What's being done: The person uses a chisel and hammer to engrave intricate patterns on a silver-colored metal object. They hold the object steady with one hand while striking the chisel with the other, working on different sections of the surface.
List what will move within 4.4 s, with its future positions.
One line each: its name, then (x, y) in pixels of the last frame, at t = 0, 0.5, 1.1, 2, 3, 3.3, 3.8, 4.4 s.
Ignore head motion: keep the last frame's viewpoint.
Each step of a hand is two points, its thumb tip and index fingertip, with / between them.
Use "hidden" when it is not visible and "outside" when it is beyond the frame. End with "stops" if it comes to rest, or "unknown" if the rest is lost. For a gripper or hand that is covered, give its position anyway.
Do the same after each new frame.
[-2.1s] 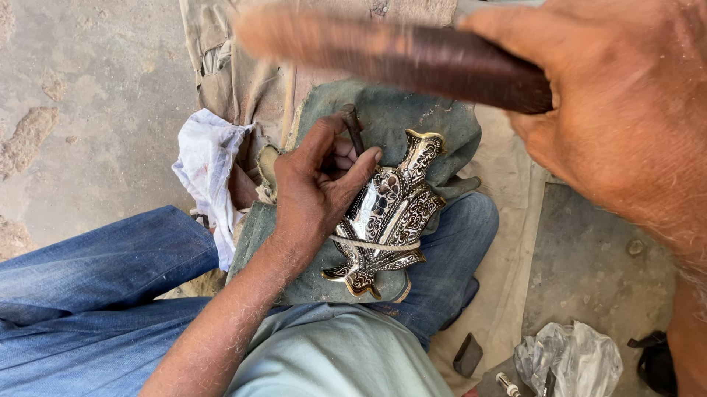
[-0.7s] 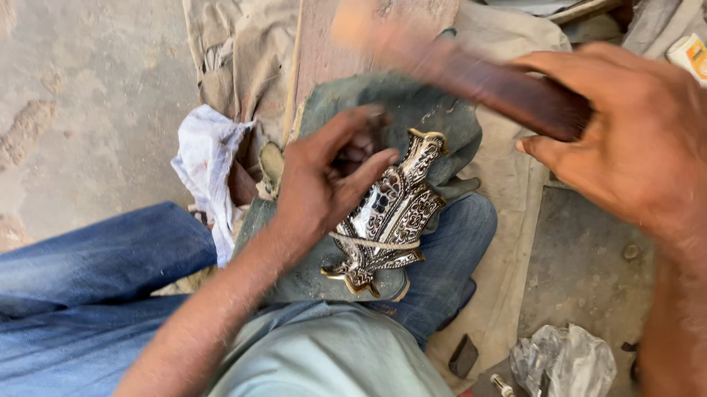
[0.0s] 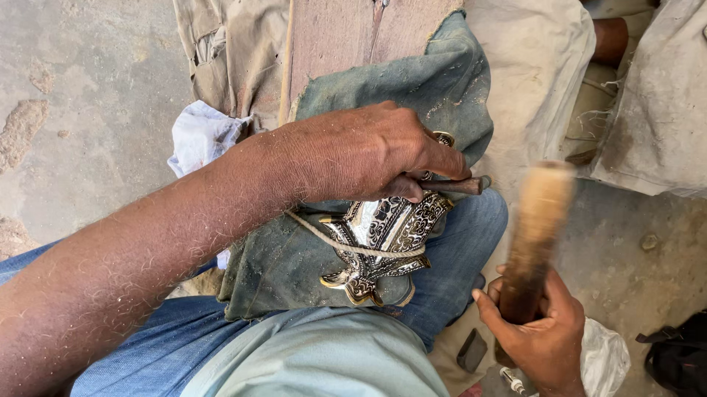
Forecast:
dark metal chisel: (444, 185) (442, 196) (347, 115) (437, 129) (427, 124) (430, 123) (425, 123) (418, 122)
flat wooden mallet stick: (530, 259) (513, 268) (476, 266) (611, 102) (521, 98) (556, 78) (510, 106) (588, 85)
left hand: (420, 206)/(476, 178) (420, 213)/(471, 196) (358, 158)/(364, 105) (427, 168)/(444, 118) (423, 163)/(442, 105) (422, 161)/(441, 104) (418, 163)/(433, 109) (414, 162)/(428, 104)
right hand: (479, 299)/(502, 276) (477, 301)/(500, 284) (446, 281)/(456, 271) (600, 196)/(613, 170) (582, 183)/(581, 141) (579, 162)/(587, 114) (594, 181)/(575, 148) (589, 167)/(585, 131)

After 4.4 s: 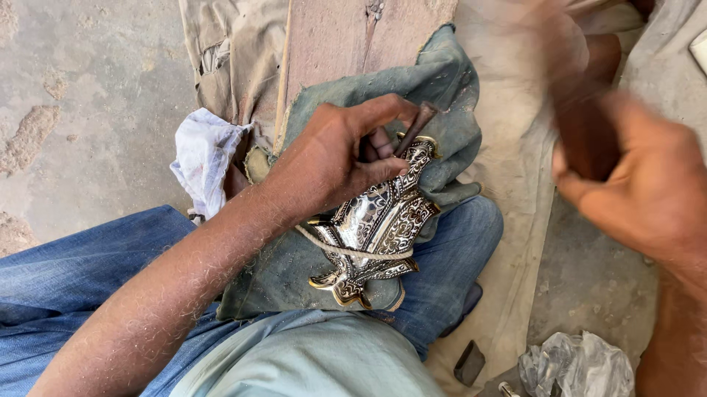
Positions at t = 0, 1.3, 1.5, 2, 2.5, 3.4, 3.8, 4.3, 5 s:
flat wooden mallet stick: (574, 99) (539, 116) (561, 118) (550, 100) (585, 94) (663, 106) (654, 107) (612, 92) (683, 141)
left hand: (408, 170)/(421, 116) (415, 169)/(419, 118) (412, 171)/(398, 142) (409, 169)/(416, 121) (415, 166)/(422, 119) (412, 171)/(419, 120) (414, 168)/(422, 115) (412, 168)/(418, 118) (407, 167)/(405, 116)
right hand: (577, 177)/(572, 143) (562, 195)/(563, 171) (545, 196)/(560, 172) (613, 176)/(608, 133) (598, 171)/(606, 136) (599, 136)/(641, 73) (585, 162)/(617, 117) (584, 163)/(605, 131) (606, 170)/(629, 137)

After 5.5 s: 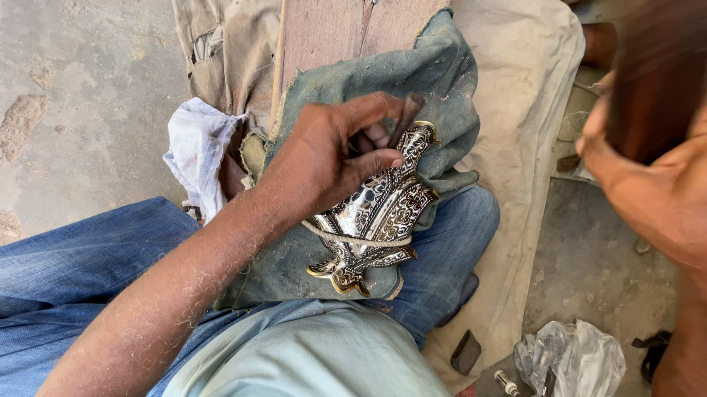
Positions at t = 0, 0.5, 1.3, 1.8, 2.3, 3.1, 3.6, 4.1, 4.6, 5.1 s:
dark metal chisel: (402, 124) (401, 116) (384, 122) (383, 123) (328, 232) (352, 168) (374, 152) (353, 138) (345, 130) (350, 130)
flat wooden mallet stick: (657, 83) (654, 74) (650, 62) (575, 48) (557, 138) (490, 238) (609, 208) (623, 78) outside (470, 9)
left hand: (401, 163)/(406, 121) (399, 160)/(393, 116) (396, 161)/(381, 122) (396, 160)/(385, 128) (341, 279)/(323, 258) (365, 203)/(357, 166) (381, 188)/(381, 137) (369, 167)/(354, 130) (363, 160)/(342, 117) (368, 162)/(347, 119)
right hand: (594, 134)/(616, 112) (593, 102)/(611, 65) (596, 122)/(609, 103) (602, 119)/(586, 66) (517, 204)/(537, 184) (455, 263)/(467, 249) (508, 257)/(539, 230) (549, 184)/(565, 130) (488, 77)/(438, 9) (471, 82)/(435, 30)

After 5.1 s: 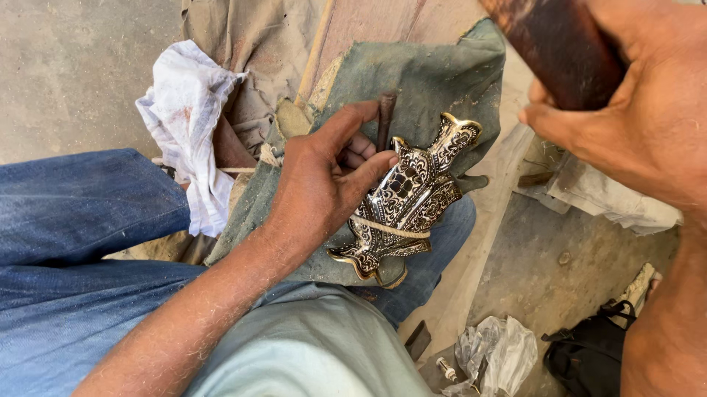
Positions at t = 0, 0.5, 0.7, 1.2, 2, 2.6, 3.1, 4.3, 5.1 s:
dark metal chisel: (383, 124) (392, 122) (392, 123) (394, 128) (389, 130) (392, 135) (420, 130) (420, 129) (421, 137)
flat wooden mallet stick: (552, 39) (552, 39) (474, 88) (492, 73) (477, 85) (514, 117) (650, 164) (611, 73) (502, 83)
left hand: (395, 162)/(382, 111) (398, 163)/(385, 112) (397, 160)/(388, 114) (401, 165)/(395, 116) (397, 166)/(388, 122) (397, 170)/(392, 124) (417, 169)/(424, 116) (419, 167)/(421, 112) (431, 167)/(441, 106)
right hand: (524, 109)/(509, 47) (524, 96)/(529, 39) (542, 131)/(508, 69) (533, 114)/(522, 53) (532, 128)/(520, 54) (566, 161)/(577, 107) (555, 223)/(596, 167) (555, 138)/(572, 64) (536, 153)/(534, 78)

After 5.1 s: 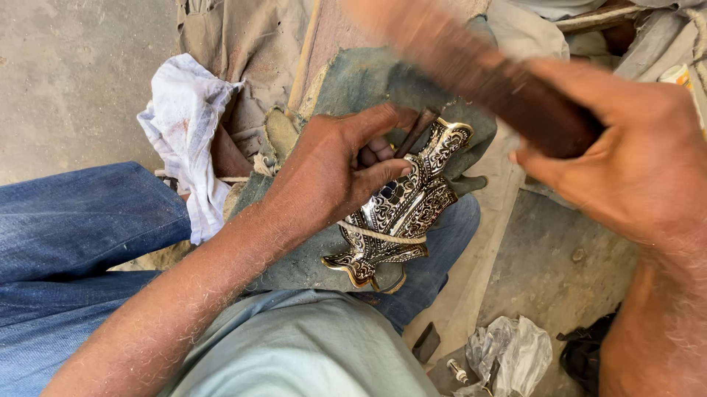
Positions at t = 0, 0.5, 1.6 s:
flat wooden mallet stick: (492, 79) (600, 68) (650, 89)
left hand: (423, 163)/(432, 103) (410, 171)/(418, 120) (410, 166)/(416, 114)
right hand: (527, 148)/(522, 74) (530, 129)/(556, 68) (561, 150)/(590, 118)

